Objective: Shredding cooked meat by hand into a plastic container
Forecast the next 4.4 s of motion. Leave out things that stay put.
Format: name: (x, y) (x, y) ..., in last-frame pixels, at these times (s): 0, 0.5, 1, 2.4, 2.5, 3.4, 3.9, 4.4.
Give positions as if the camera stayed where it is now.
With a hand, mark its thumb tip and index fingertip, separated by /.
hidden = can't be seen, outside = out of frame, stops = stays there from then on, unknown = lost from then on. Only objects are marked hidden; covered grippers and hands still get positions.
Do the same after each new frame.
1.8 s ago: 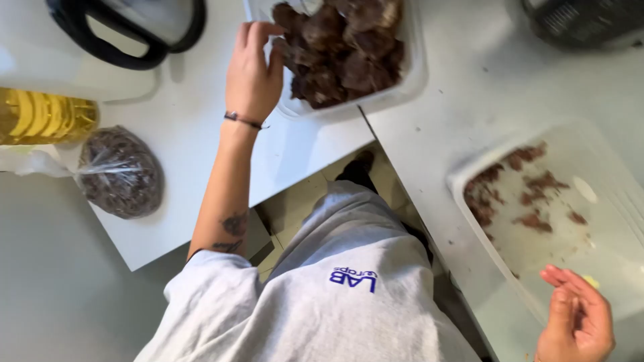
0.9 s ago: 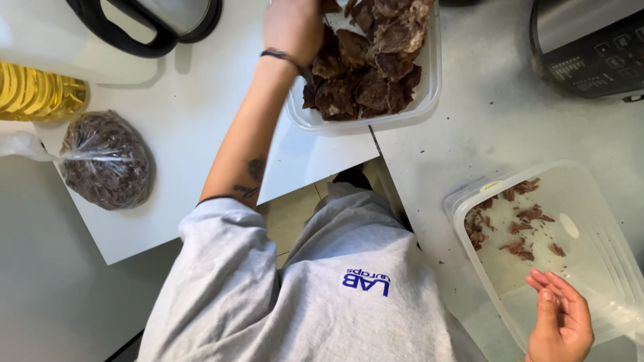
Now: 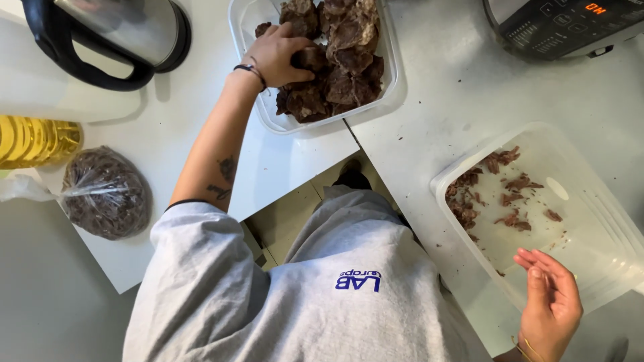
cooked meat chunk with a fatty edge: (310, 58) (286, 30) (370, 52) outside outside outside outside outside
left hand: (313, 78)/(312, 45) (296, 41)/(294, 22) (353, 53)/(354, 47) outside outside outside outside outside
right hand: (537, 268)/(535, 254) (534, 268)/(533, 255) (539, 275)/(536, 261) outside outside outside outside outside

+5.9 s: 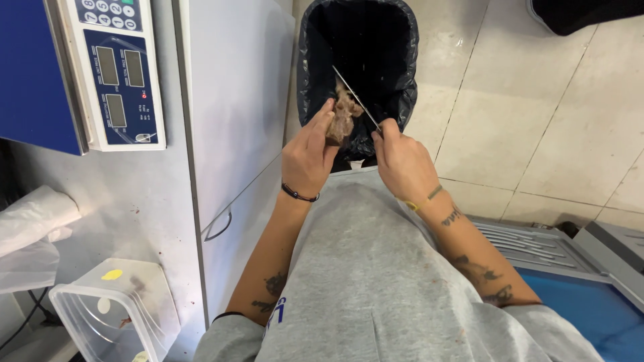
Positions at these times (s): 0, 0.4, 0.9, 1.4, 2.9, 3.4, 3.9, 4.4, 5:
cooked meat chunk with a fatty edge: (342, 119) (345, 122) (344, 124) (342, 121) (200, 279) (110, 347) outside outside outside
small wooden-handled knife: (362, 107) (354, 112) (347, 120) (362, 109) hidden (158, 200) (113, 211) stops
trash bin with black liner: (358, 72) (358, 72) (358, 72) (358, 72) (342, 88) (184, 260) stops
left hand: (340, 132)/(332, 112) (347, 134)/(337, 112) (357, 134)/(342, 112) (366, 131)/(346, 113) (217, 283)/(184, 272) outside/(109, 334) outside/(66, 360) outside outside
right hand: (375, 138)/(383, 137) (366, 145)/(372, 143) (365, 155)/(368, 153) (379, 145)/(384, 141) (369, 145)/(372, 134) (176, 228)/(153, 230) outside outside outside/(63, 361)

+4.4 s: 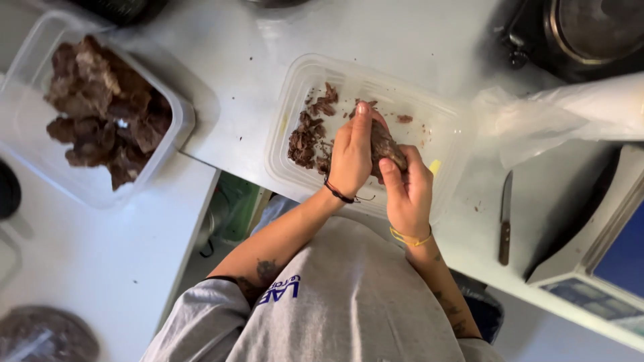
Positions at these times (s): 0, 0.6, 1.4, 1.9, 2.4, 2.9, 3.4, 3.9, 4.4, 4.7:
cooked meat chunk with a fatty edge: (383, 148) (342, 117) (349, 123) (375, 144) (378, 155) (337, 142) (357, 160) (365, 159) (357, 156) (365, 156)
left hand: (360, 109)/(387, 137) (361, 100)/(347, 129) (362, 135)/(360, 108) (368, 161)/(368, 135) (369, 160)/(385, 142) (324, 146)/(358, 121) (350, 170)/(361, 146) (340, 170)/(375, 137) (354, 165)/(374, 103) (359, 162)/(361, 148)
right hand: (386, 159)/(387, 163) (430, 165)/(420, 168) (364, 169)/(386, 136) (384, 152)/(377, 157) (389, 159)/(382, 161) (394, 153)/(402, 134) (352, 166)/(354, 136) (408, 134)/(387, 139) (350, 170)/(360, 137) (367, 158)/(368, 146)

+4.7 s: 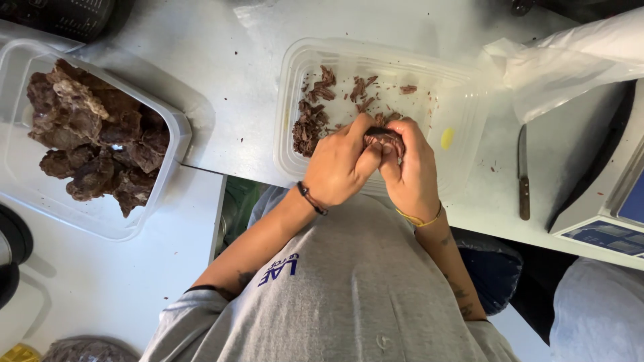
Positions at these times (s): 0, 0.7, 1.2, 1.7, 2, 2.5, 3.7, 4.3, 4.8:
cooked meat chunk with a fatty edge: (383, 141) (380, 127) (398, 147) (396, 132) (454, 121) (402, 137) (376, 144) (384, 137) (377, 138)
left hand: (379, 149)/(376, 132) (373, 142)/(375, 116) (372, 130)/(378, 146) (390, 126)/(387, 131) (351, 100)/(372, 113) (392, 142)/(391, 119) (388, 149)/(373, 151) (380, 130)/(367, 140) (383, 144)/(384, 131)
right hand: (387, 143)/(385, 130) (378, 139)/(379, 114) (415, 129)/(402, 148) (400, 135)/(397, 130) (461, 122)/(443, 110) (405, 141)/(396, 127) (382, 162)/(380, 144) (390, 144)/(394, 138) (380, 143)/(383, 142)

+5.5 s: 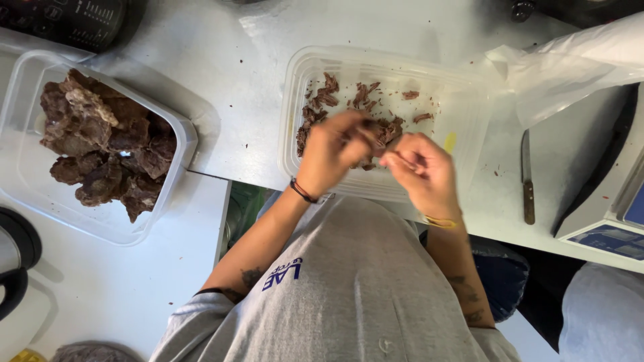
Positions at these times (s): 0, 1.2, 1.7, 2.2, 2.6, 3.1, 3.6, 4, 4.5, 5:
cooked meat chunk with a fatty edge: (370, 139) (379, 147) (382, 146) (375, 143) (369, 141) hidden hidden hidden hidden hidden
left hand: (377, 140)/(377, 128) (361, 144)/(374, 151) (374, 153)/(370, 138) (356, 144)/(352, 123) (372, 151)/(362, 140) (358, 140)/(353, 136) (329, 153)/(331, 145) (363, 132)/(361, 116) (364, 144)/(350, 151) (382, 146)/(369, 143)
right hand: (386, 157)/(405, 170) (389, 142)/(379, 156) (387, 150)/(382, 154) (405, 132)/(401, 123) (374, 149)/(370, 139) (395, 165)/(382, 170) (366, 140)/(373, 126) (376, 136)/(378, 140) (407, 124)/(401, 139) (437, 114)/(429, 124)

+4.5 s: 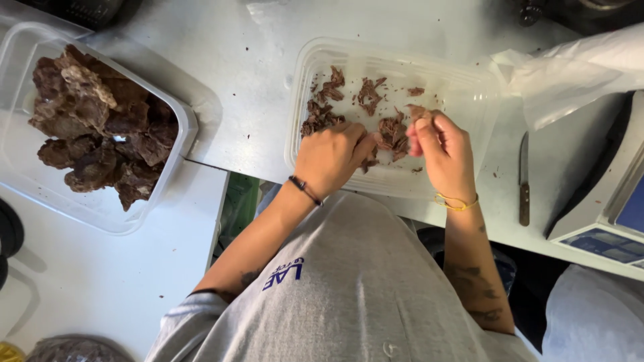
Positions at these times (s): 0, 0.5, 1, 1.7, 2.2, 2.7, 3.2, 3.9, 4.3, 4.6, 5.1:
left hand: (376, 138)/(359, 146) (393, 142)/(380, 138) (336, 125)/(361, 101) (392, 127)/(393, 107) (370, 133)/(370, 121) (344, 91)/(335, 94) (395, 150)/(395, 128) (381, 139)/(383, 127) (381, 146)/(381, 131) (378, 146)/(378, 134) (383, 140)/(381, 129)
right hand: (420, 121)/(411, 136) (449, 112)/(441, 122) (409, 136)/(401, 124) (397, 117)/(405, 112) (460, 98)/(444, 115) (404, 140)/(390, 146) (413, 142)/(405, 144) (438, 118)/(438, 112) (403, 131)/(402, 126) (436, 121)/(433, 97) (429, 131)/(431, 101)

